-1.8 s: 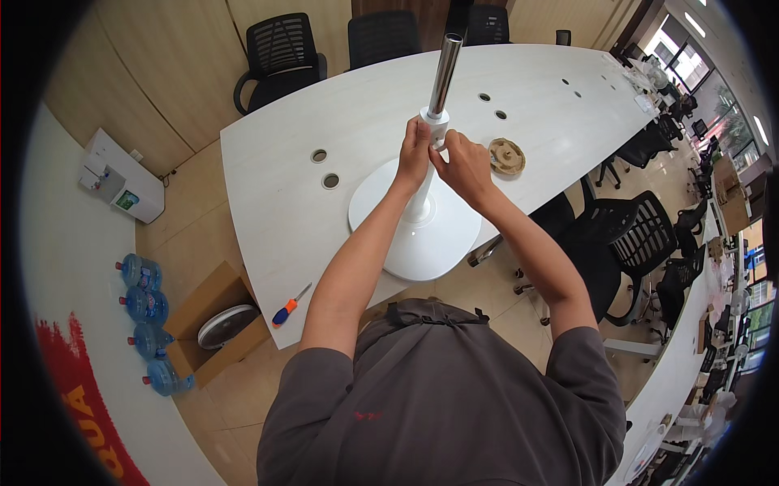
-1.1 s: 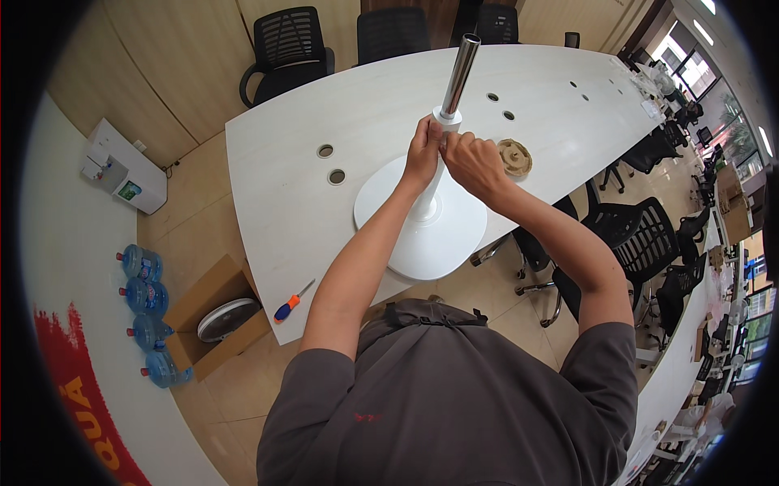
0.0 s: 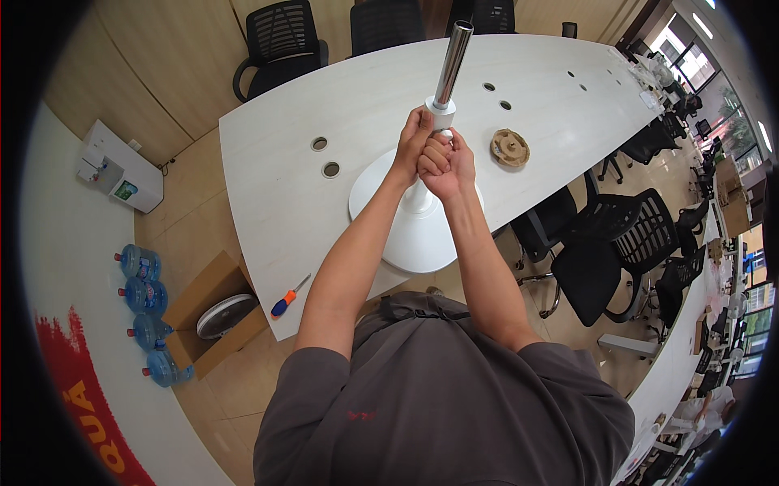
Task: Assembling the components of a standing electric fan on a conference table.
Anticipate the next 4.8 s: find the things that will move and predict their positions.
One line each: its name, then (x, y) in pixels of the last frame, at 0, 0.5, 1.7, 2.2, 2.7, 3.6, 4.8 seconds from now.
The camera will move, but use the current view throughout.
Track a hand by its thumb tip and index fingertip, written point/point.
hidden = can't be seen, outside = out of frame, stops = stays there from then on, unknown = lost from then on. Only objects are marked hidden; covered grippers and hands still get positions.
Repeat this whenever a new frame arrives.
white fan stand with base and pole: (422, 182) (425, 178) (425, 177) (424, 175) (426, 165) (408, 240) (255, 425)
left hand: (424, 111)/(437, 113) (425, 111)/(438, 109) (426, 109)/(438, 109) (436, 128)/(427, 109) (441, 166)/(418, 139) (452, 214)/(415, 192) (276, 419)/(266, 430)
right hand: (449, 128)/(449, 143) (437, 135)/(457, 146) (455, 124)/(448, 156) (487, 162)/(491, 178) (430, 55)/(436, 50) unknown

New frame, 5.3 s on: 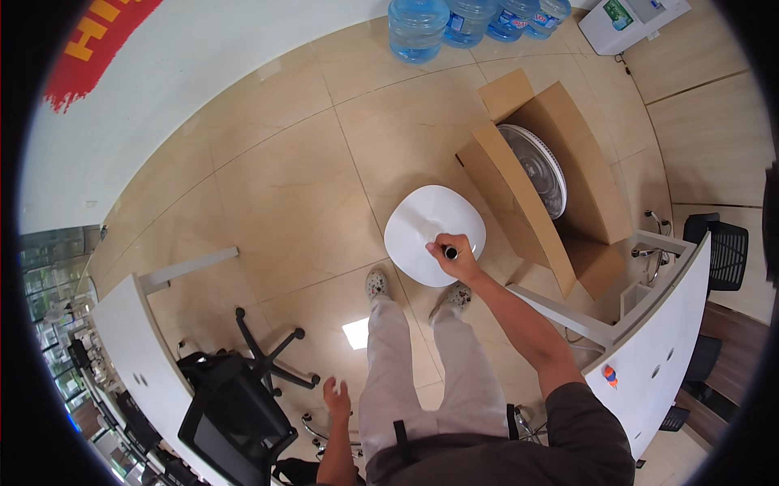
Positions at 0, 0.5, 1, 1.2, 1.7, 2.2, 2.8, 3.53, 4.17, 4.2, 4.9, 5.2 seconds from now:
white fan stand with base and pole: (435, 236) (434, 218) (441, 222) stops
left hand: (344, 383)/(333, 377) (347, 419)/(339, 414) (322, 355)/(323, 354) (306, 308)/(308, 308) (343, 307)/(345, 329) (437, 251)/(422, 225) (442, 260)/(425, 240) (444, 271)/(436, 255) (443, 283)/(444, 272) (442, 283)/(443, 272) (446, 280)/(443, 270) (446, 277)/(443, 264)
right hand: (427, 244)/(436, 252) (435, 232)/(441, 236) (463, 333)/(468, 332) (489, 341)/(488, 340) (517, 308)/(514, 308) (553, 306)/(547, 306) (551, 310)/(543, 310) (534, 236)/(538, 233) (529, 190)/(534, 193) (529, 190)/(534, 194) (518, 196)/(527, 192) (525, 211)/(524, 205)

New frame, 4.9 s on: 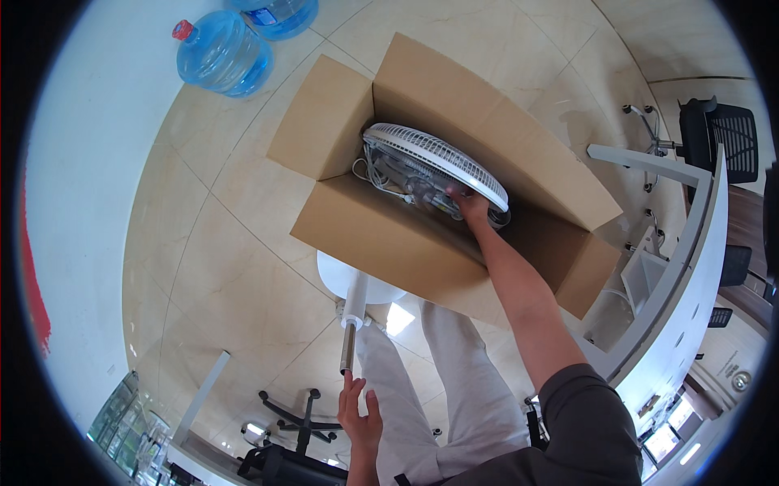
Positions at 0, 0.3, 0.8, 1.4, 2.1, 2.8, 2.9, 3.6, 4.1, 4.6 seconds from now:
clear plastic fan blade: (422, 188) (416, 204) (700, 272) (664, 297) (697, 315) (692, 322) stops
white rear fan grille: (435, 163) (435, 163) (435, 163) (435, 163) (435, 163) (430, 163) (429, 163) (439, 191) (625, 300) (701, 379)
left hand: (370, 393)/(364, 383) (370, 390)/(360, 378) (419, 370)/(408, 351) (375, 372)/(363, 358) (402, 390)/(396, 378) (384, 410)/(377, 401) (380, 411)/(372, 403) (374, 409)/(366, 401) (359, 397)/(351, 387) (368, 380)/(362, 367)
right hand: (450, 191)/(462, 178) (458, 232)/(452, 227) (719, 347)/(721, 340) (656, 353)/(655, 348) (683, 349)/(685, 341) (487, 200)/(497, 188) (495, 195)/(501, 183) (507, 221)/(505, 198) (666, 282)/(677, 256) (658, 429)/(658, 425)

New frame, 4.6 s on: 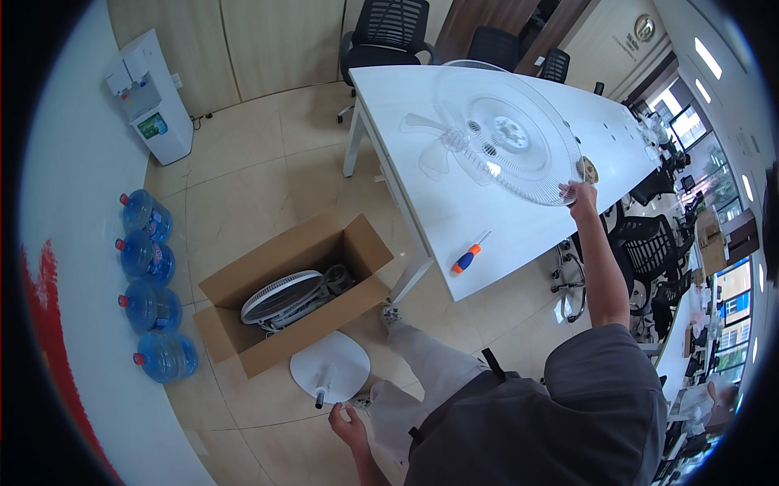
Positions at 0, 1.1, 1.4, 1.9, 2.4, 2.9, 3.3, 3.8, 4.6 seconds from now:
white rear fan grille: (509, 134) (538, 137) (530, 136) stops
white fan motor and control column: (310, 303) (310, 303) (310, 303) (310, 303) (313, 311) (316, 318) (314, 318) (316, 304) (311, 329)
left hand: (348, 407)/(340, 406) (384, 430)/(380, 433) (365, 412)/(363, 412) (298, 316)/(294, 315) (310, 328)/(302, 323) (312, 325)/(305, 318) (317, 324)/(311, 315) (305, 329)/(302, 315) (294, 406)/(269, 381)
right hand: (571, 179)/(568, 178) (555, 171)/(555, 173) (451, 247)/(445, 241) (353, 278)/(348, 269) (346, 271)/(342, 266) (347, 278)/(345, 273) (350, 282)/(349, 276) (367, 271)/(370, 270) (409, 235)/(414, 233)

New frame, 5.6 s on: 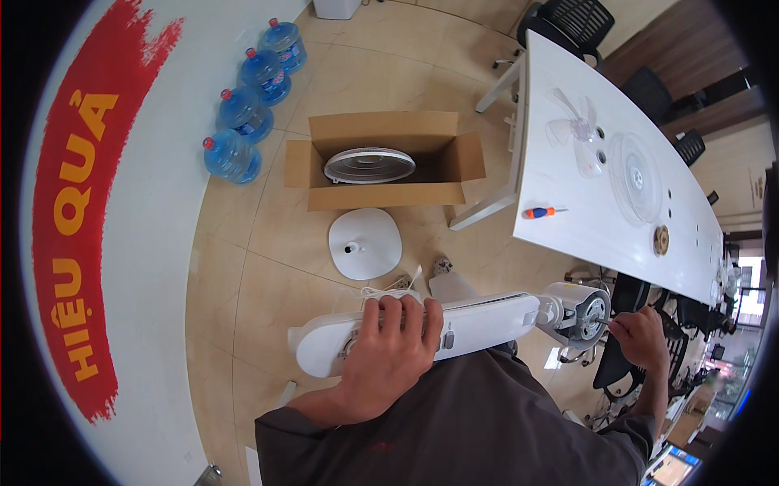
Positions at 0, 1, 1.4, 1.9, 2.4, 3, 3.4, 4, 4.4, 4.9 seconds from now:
white fan motor and control column: (481, 324) (596, 259) (595, 227) (595, 211) (598, 196) (595, 195) (592, 192) (580, 201) (566, 215) (568, 214)
left hand: (407, 333)/(421, 305) (547, 278)/(553, 254) (557, 262)/(552, 239) (563, 250)/(556, 229) (571, 231)/(565, 210) (576, 228)/(566, 205) (569, 230)/(560, 203) (531, 267)/(521, 253) (522, 273)/(512, 262) (508, 277)/(498, 269)
right hand: (614, 328)/(619, 333) (639, 261)/(638, 259) (633, 219)/(631, 216) (631, 181)/(627, 177) (632, 164)/(628, 159) (629, 161)/(630, 160) (628, 161)/(626, 162) (631, 175)/(632, 178) (623, 198)/(613, 197) (619, 208)/(611, 208)

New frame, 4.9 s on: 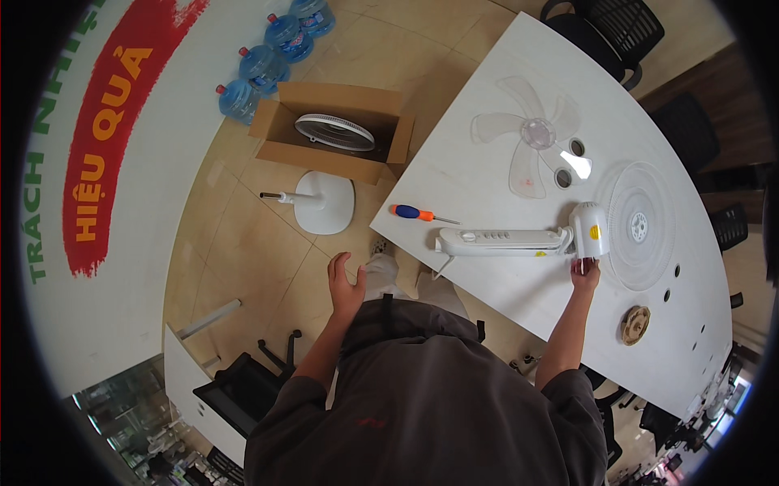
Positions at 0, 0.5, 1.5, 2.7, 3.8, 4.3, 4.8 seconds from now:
small round white blade cap: hidden (356, 151) (389, 180) (386, 181) (455, 197) (516, 214) (504, 197)
left hand: (361, 269)/(349, 254) (339, 246)/(337, 246) (364, 276)/(367, 282) (356, 272)/(359, 275) (344, 247)/(346, 246) (334, 271)/(333, 272) (370, 234)/(369, 233)
right hand: (598, 258)/(589, 254) (500, 207)/(495, 213) (392, 187)/(392, 184) (378, 175)/(387, 182) (446, 194)/(452, 194) (513, 208)/(524, 210) (500, 318)/(500, 318)

